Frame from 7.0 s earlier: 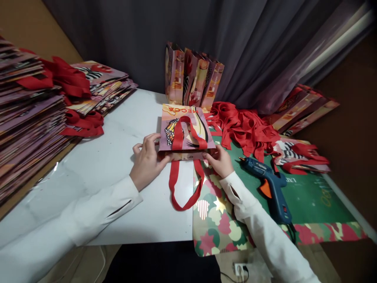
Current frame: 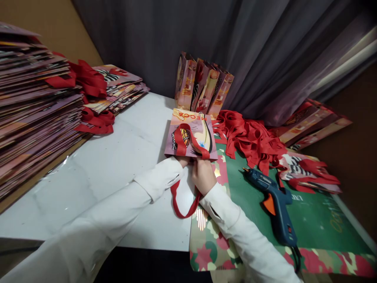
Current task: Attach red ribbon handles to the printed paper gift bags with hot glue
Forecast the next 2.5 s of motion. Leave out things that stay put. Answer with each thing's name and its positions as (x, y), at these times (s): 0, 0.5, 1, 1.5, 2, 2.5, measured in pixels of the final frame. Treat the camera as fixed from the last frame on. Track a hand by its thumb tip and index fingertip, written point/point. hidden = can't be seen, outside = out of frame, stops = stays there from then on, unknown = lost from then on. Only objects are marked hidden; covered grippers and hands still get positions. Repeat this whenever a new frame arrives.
right hand: (196, 163)/(192, 159) (199, 165)/(194, 161) (206, 168)/(200, 159) (204, 166)/(199, 160) (209, 167)/(202, 164) (206, 171)/(200, 161)

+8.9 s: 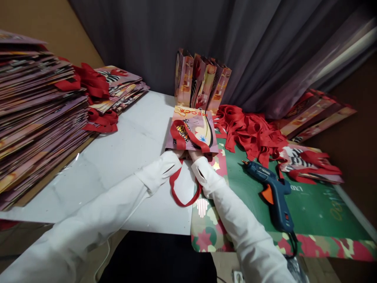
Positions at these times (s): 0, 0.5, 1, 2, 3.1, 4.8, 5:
pink butterfly-print paper gift bag with red ribbon handles: hidden hidden (194, 131) (192, 128) (193, 124) (188, 124) (189, 123)

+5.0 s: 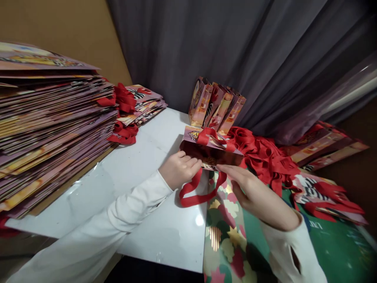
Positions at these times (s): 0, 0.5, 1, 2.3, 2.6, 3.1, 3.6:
pink butterfly-print paper gift bag with red ribbon handles: (210, 145) (211, 144) (211, 146) (218, 147) (216, 146) (200, 149) (193, 152)
left hand: (197, 164)/(199, 165) (198, 166)/(204, 163) (197, 162)/(199, 162) (193, 164)/(206, 159) (189, 168)/(208, 163) (196, 173)/(202, 169) (205, 183)/(213, 169)
right hand: (229, 177)/(215, 164) (217, 169)/(212, 163) (223, 170)/(217, 165) (230, 172)/(227, 160) (233, 171)/(238, 153) (227, 178)/(222, 163) (220, 181)/(216, 168)

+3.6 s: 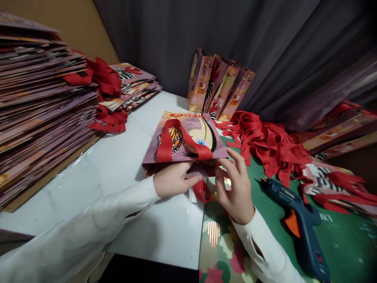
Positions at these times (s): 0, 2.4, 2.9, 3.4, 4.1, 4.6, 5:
pink butterfly-print paper gift bag with red ribbon handles: (187, 140) (188, 143) (187, 143) (185, 141) (179, 136) stops
right hand: (219, 174)/(213, 159) (222, 174)/(217, 173) (221, 174)/(215, 172) (216, 171)/(209, 163) (207, 175)/(203, 180) (203, 179)/(202, 181) (202, 181)/(203, 183)

